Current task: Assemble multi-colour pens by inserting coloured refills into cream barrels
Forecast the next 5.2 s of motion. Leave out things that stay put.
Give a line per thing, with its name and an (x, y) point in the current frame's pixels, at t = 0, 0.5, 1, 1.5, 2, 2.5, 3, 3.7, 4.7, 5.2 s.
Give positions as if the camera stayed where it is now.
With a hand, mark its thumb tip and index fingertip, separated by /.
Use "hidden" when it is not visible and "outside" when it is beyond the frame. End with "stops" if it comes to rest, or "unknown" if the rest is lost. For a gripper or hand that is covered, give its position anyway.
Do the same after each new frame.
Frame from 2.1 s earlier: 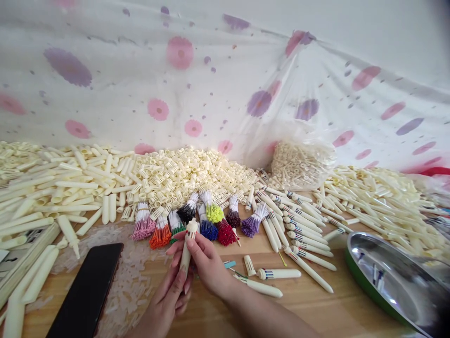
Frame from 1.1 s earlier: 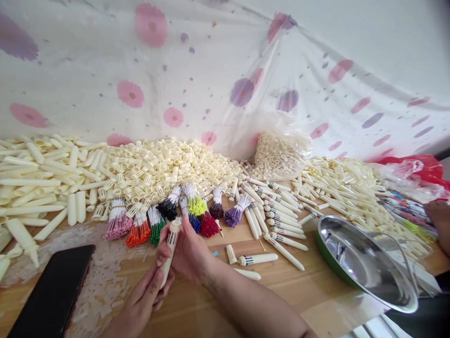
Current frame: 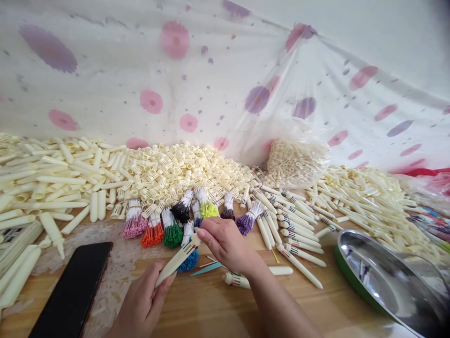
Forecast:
cream multi-colour pen: (177, 260) (174, 264) (178, 268) (182, 268) (183, 277) (181, 269) (178, 252) (173, 255) (183, 255) (180, 251)
left hand: (175, 275)/(173, 272) (168, 265)/(156, 300) (168, 269)/(160, 300) (160, 278)/(166, 277) (170, 278)/(177, 275) (169, 280)/(176, 269) (165, 269)/(171, 260) (169, 257)/(179, 277) (176, 266)/(183, 283) (172, 261)/(182, 281)
right hand: (196, 231)/(208, 246) (201, 230)/(209, 241) (204, 236)/(217, 252) (206, 240)/(224, 253) (206, 271)/(225, 282) (199, 247)/(216, 261) (196, 222)/(208, 236) (182, 228)/(165, 243) (200, 211)/(180, 231) (194, 218)/(175, 222)

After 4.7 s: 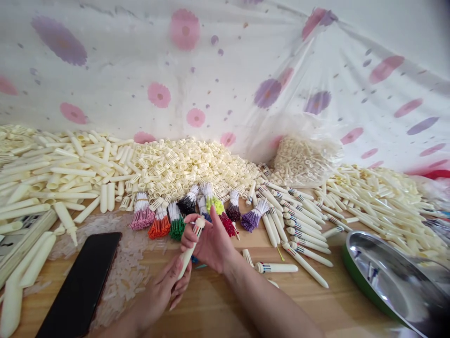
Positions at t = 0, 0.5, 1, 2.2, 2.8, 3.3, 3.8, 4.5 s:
cream multi-colour pen: (189, 248) (186, 244) (185, 246) (184, 247) (184, 248) (179, 248) (245, 180) (247, 187)
left hand: (183, 258)/(189, 275) (179, 253)/(188, 272) (182, 253)/(183, 278) (183, 252)/(184, 275) (183, 251)/(184, 275) (177, 253)/(176, 272) (178, 256)/(173, 251) (157, 241)/(150, 235)
right hand: (207, 205)/(187, 224) (201, 212)/(181, 216) (193, 227)/(181, 216) (192, 227)/(182, 213) (201, 215)/(188, 215) (186, 220)/(181, 219) (238, 178)/(243, 168) (206, 234)/(207, 237)

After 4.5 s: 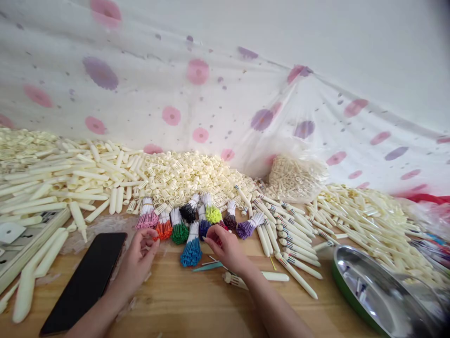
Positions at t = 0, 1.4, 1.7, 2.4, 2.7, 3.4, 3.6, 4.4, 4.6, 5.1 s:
cream multi-colour pen: (238, 282) (268, 264) (266, 258) (274, 269) stops
slotted cream pen top: hidden (257, 243) (253, 242) (231, 293) (206, 276) (165, 248) (169, 250) stops
bundle of light blue refills: (191, 248) (197, 229) (196, 222) (195, 226) stops
teal tweezers: (208, 268) (209, 249) stops
thin white refill: (218, 263) (222, 250) stops
cream pen plunger: hidden hidden hidden hidden (223, 273) (208, 241) (180, 242) (168, 255) (173, 262) (173, 263)
left hand: (162, 240)/(156, 235) (198, 256)/(206, 241) (202, 249)/(202, 230) (192, 284)/(201, 265) (234, 318)/(240, 303) (166, 250)/(174, 243) (167, 252)/(177, 243) (171, 258)/(178, 258) (172, 259)/(182, 268) (174, 261)/(176, 272)
right hand: (206, 237)/(206, 239) (260, 249)/(264, 254) (253, 240)/(252, 235) (244, 251)/(239, 243) (235, 235)/(232, 237) (210, 246)/(204, 240) (184, 249)/(177, 240) (184, 256)/(184, 258) (190, 250)/(194, 249) (178, 258)/(181, 263)

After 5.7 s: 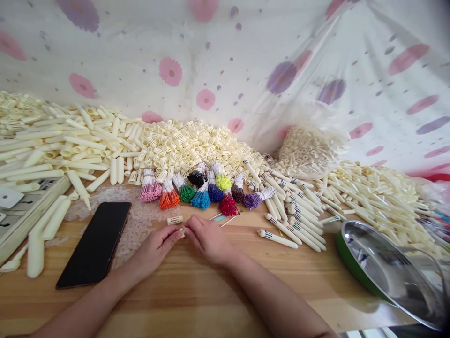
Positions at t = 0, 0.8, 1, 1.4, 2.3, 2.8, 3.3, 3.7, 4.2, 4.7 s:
cream pen plunger: (181, 232) (180, 231) (183, 226) (184, 225) (197, 236) (196, 242) (196, 248) (196, 254) stops
cream pen plunger: hidden hidden hidden hidden hidden hidden hidden (174, 212) (183, 224) (183, 225)
left hand: (182, 232)/(188, 233) (183, 233)/(184, 232) (180, 228)/(182, 235) (181, 222)/(179, 237) (147, 191)/(147, 190) (132, 184)/(144, 185) (138, 178)/(140, 180) (175, 210)/(179, 215) (189, 219)/(187, 226) (186, 220)/(184, 228)
right hand: (184, 228)/(185, 234) (186, 219)/(189, 235) (187, 219)/(189, 231) (189, 218)/(190, 228) (201, 221)/(211, 230) (160, 262)/(160, 252) (170, 238)/(172, 238) (192, 211)/(190, 210) (188, 217)/(186, 213) (188, 217)/(186, 218)

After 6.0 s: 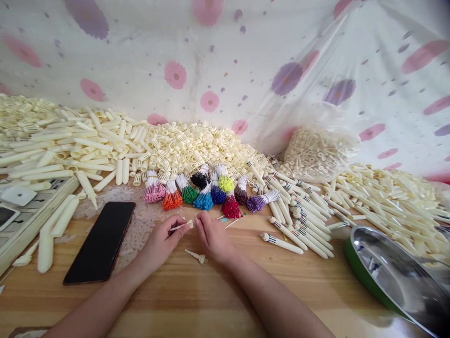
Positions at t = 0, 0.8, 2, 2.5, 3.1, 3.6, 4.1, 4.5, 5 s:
cream pen plunger: (185, 225) (191, 223) (184, 213) (189, 213) stops
cream pen plunger: hidden hidden hidden (133, 176) (183, 225) (184, 225) (187, 228) stops
left hand: (190, 224)/(186, 232) (189, 217)/(185, 237) (138, 177)/(140, 175) (138, 176)/(137, 174) (186, 219)/(182, 230) (185, 221)/(182, 234) (189, 226)/(185, 236) stops
right hand: (195, 219)/(194, 226) (196, 217)/(194, 224) (179, 230)/(180, 228) (165, 234)/(165, 232) (197, 215)/(198, 215) (188, 219)/(191, 221) (190, 223)/(191, 229) (189, 224)/(190, 231) (192, 221)/(193, 232)

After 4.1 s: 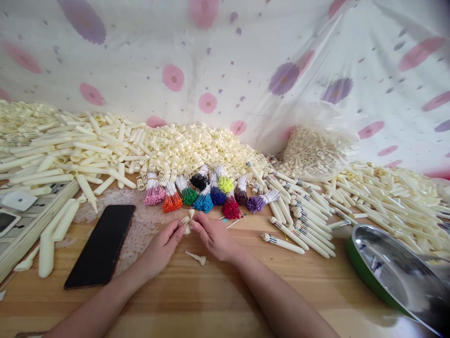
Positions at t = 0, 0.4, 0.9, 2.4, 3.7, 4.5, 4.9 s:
cream pen plunger: (187, 230) (187, 232) (188, 230) (198, 226) (197, 216) hidden hidden
cream pen plunger: hidden hidden hidden hidden (103, 222) (175, 222) (178, 225)
right hand: (191, 225)/(192, 231) (190, 225)/(190, 233) (192, 222)/(193, 234) (205, 218)/(212, 228) (172, 232)/(173, 233) (185, 219)/(185, 225) (187, 217)/(188, 229)

